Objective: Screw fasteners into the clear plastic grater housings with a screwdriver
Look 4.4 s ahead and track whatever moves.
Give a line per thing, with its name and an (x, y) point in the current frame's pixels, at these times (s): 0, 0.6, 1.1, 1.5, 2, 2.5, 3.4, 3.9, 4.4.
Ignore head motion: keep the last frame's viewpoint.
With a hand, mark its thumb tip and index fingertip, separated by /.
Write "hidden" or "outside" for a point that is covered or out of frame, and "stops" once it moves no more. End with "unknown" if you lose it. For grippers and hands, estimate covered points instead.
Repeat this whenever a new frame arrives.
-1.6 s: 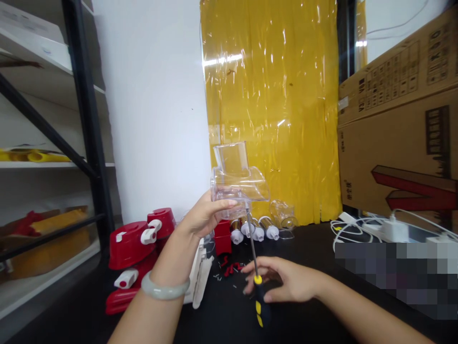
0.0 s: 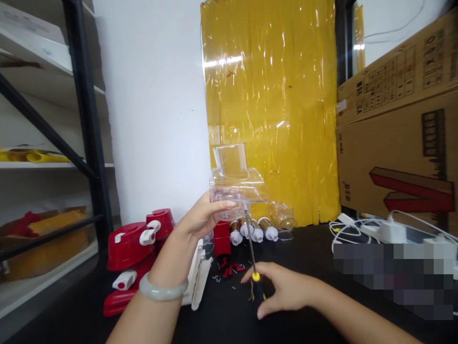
clear plastic grater housing: (235, 183) (237, 182) (236, 182) (237, 182) (236, 183) (237, 182) (237, 182) (215, 184) (212, 234)
black and yellow screwdriver: (255, 276) (258, 278) (258, 279) (258, 279) (258, 280) (258, 280) (258, 282) (271, 244) (293, 243)
left hand: (238, 205)/(235, 192) (238, 206)/(236, 192) (238, 206)/(235, 192) (238, 206)/(236, 192) (238, 206)/(236, 192) (238, 206)/(237, 191) (238, 205)/(236, 192) (219, 195)/(215, 193) (225, 254)/(216, 239)
right hand: (263, 336)/(244, 286) (265, 330)/(240, 281) (263, 332)/(244, 281) (266, 332)/(242, 277) (270, 340)/(241, 277) (269, 330)/(240, 279) (269, 342)/(241, 294) (271, 261)/(272, 261) (303, 253)/(299, 252)

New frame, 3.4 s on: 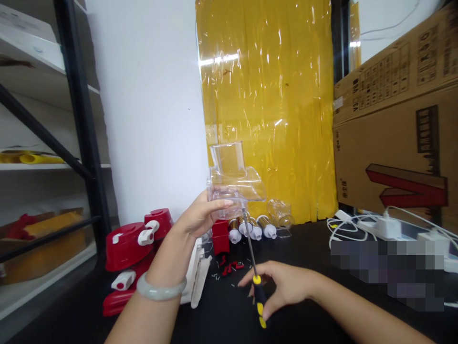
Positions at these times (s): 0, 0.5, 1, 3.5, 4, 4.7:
clear plastic grater housing: (233, 181) (212, 183) (210, 233) (229, 239) (215, 236) (217, 236)
black and yellow screwdriver: (256, 279) (273, 242) (294, 242) (290, 257) stops
left hand: (234, 204)/(233, 191) (216, 194)/(212, 193) (223, 253)/(214, 238) (239, 230)/(225, 221) (195, 216)/(211, 218) (195, 219)/(218, 219)
right hand: (266, 337)/(240, 292) (269, 259)/(270, 258) (300, 249)/(296, 249) (243, 217)/(231, 206) (235, 263)/(239, 224) (232, 268)/(243, 225)

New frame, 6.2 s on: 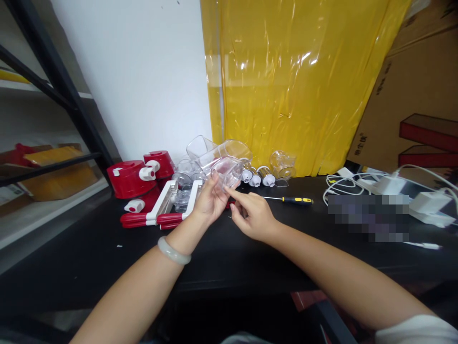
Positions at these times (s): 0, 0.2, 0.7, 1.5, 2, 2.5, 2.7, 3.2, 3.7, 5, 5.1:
left hand: (220, 171)/(221, 167) (220, 171)/(222, 169) (220, 170)/(224, 164) (226, 170)/(230, 169) (225, 169)/(230, 169) (226, 170)/(231, 168) (228, 170)/(232, 170) (229, 174)/(229, 170) (236, 177)/(231, 168) (239, 183)/(217, 168) (240, 184)/(218, 168)
right hand: (233, 206)/(221, 189) (233, 204)/(223, 189) (233, 202)/(225, 190) (233, 195)/(230, 191) (236, 193)/(230, 191) (234, 193)/(230, 191) (234, 193)/(233, 190) (235, 194)/(241, 173) (235, 195)/(234, 174) (246, 178)/(247, 179) (248, 176)/(248, 180)

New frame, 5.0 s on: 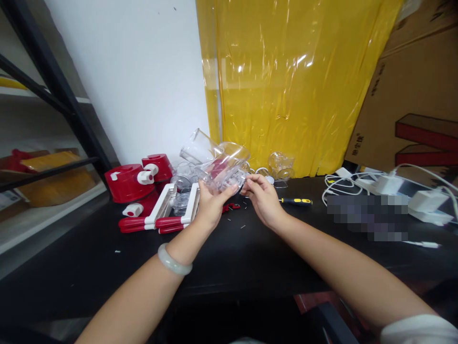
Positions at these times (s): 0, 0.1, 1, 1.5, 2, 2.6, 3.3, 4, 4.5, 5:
clear plastic grater housing: (220, 164) (221, 164) (215, 168) (220, 167) (204, 163) (212, 165) (193, 100) (200, 103) (216, 109) (219, 108)
black and yellow screwdriver: (283, 200) (283, 200) (283, 200) (283, 200) (283, 200) (282, 200) (283, 170) (251, 188) stops
left hand: (238, 186)/(216, 171) (239, 187)/(216, 171) (231, 184)/(207, 166) (233, 180)/(209, 165) (229, 176)/(204, 164) (221, 174)/(209, 167) (203, 109)/(191, 104) (209, 114)/(198, 106) (223, 120)/(211, 109) (226, 121)/(214, 111)
right hand: (245, 180)/(246, 181) (247, 178)/(247, 182) (234, 203)/(225, 183) unknown

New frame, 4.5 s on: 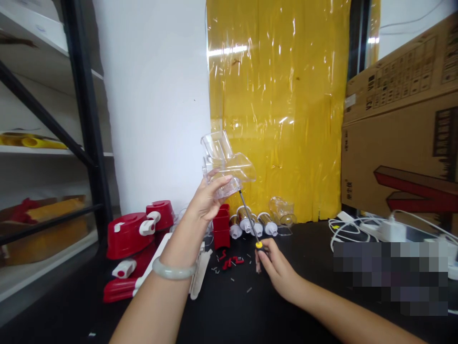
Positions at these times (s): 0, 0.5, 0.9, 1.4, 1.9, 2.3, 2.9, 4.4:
clear plastic grater housing: (225, 168) (228, 168) (233, 168) (242, 172) (246, 175) (250, 173) stops
black and yellow screwdriver: (258, 245) (258, 246) (256, 249) (257, 263) (259, 264) stops
left hand: (232, 178)/(221, 167) (235, 179)/(223, 169) (238, 183)/(225, 166) (249, 190)/(236, 172) (254, 193)/(238, 173) (259, 194)/(241, 172) (259, 195)/(241, 170) (262, 198)/(245, 172)
right hand: (260, 250)/(257, 254) (258, 252)/(256, 255) (253, 255)/(249, 258) (246, 270)/(257, 269) (256, 281)/(246, 264) (252, 288)/(249, 270) (251, 284)/(249, 267) (252, 284)/(248, 253)

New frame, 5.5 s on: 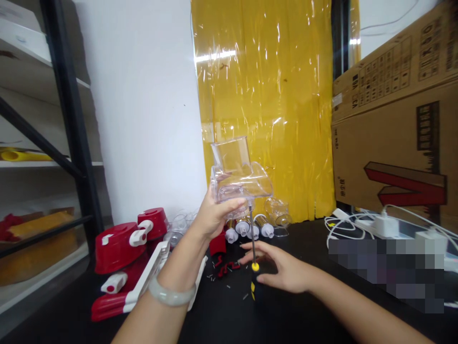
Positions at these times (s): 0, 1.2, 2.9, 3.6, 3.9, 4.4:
left hand: (247, 201)/(232, 175) (250, 205)/(235, 177) (237, 198)/(224, 178) stops
right hand: (254, 286)/(241, 249) (256, 286)/(240, 254) (249, 300)/(245, 294) (247, 300)/(249, 292) (247, 298)/(250, 290) (247, 294)/(250, 288)

